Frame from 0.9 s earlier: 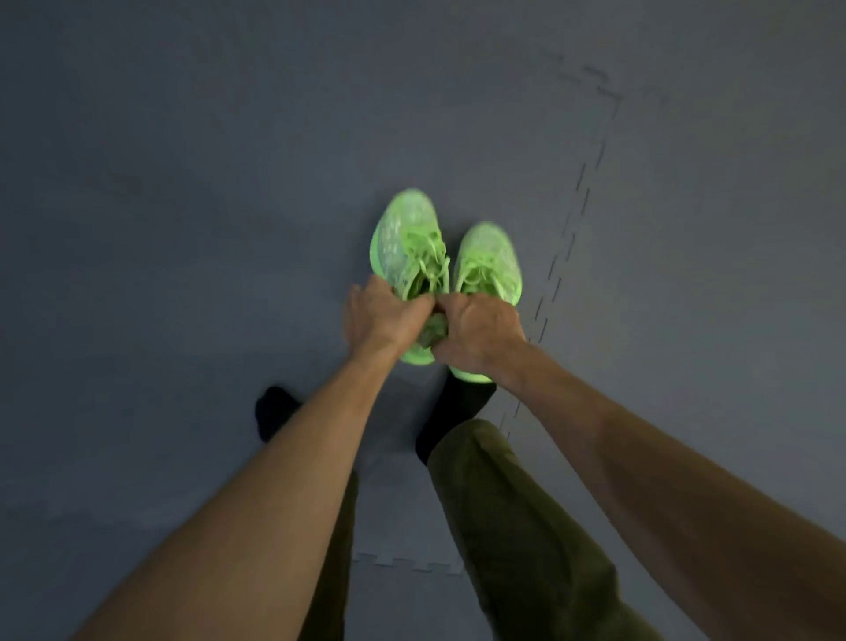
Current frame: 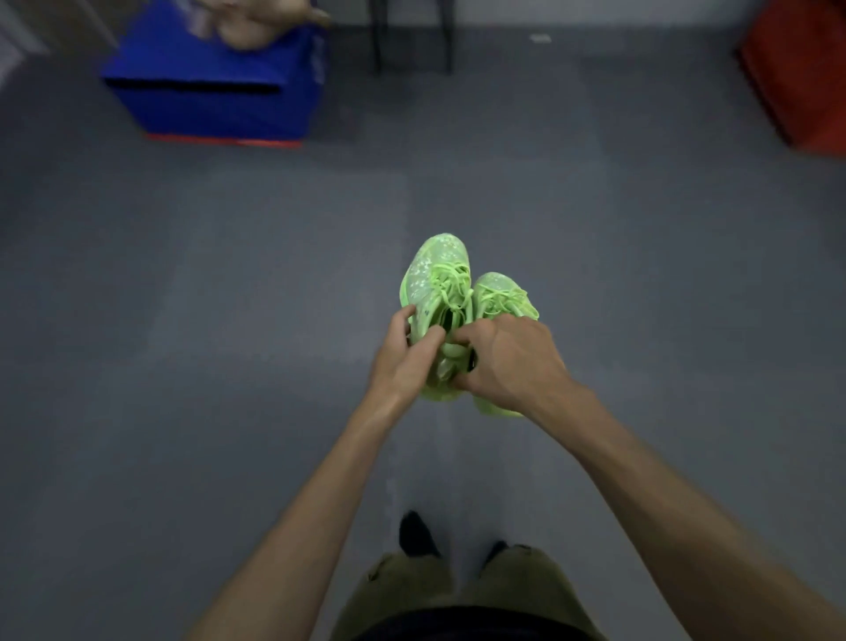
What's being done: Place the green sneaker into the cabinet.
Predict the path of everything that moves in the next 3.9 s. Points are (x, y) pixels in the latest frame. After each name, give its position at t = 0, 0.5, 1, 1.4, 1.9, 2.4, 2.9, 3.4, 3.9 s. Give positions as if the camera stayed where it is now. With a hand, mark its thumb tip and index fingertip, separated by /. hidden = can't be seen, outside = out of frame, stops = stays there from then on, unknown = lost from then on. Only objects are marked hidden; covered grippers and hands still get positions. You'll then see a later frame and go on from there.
neon green sneaker: (438, 307) (164, 134) (47, 71) outside outside outside outside outside outside
neon green sneaker: (504, 330) (235, 143) (99, 55) outside outside outside outside outside outside
left hand: (429, 326)/(412, 300) (156, 131)/(149, 143) (38, 57)/(38, 90) outside outside outside outside outside outside
right hand: (441, 369)/(449, 353) (204, 175)/(212, 156) (82, 81)/(86, 76) outside outside outside outside outside outside

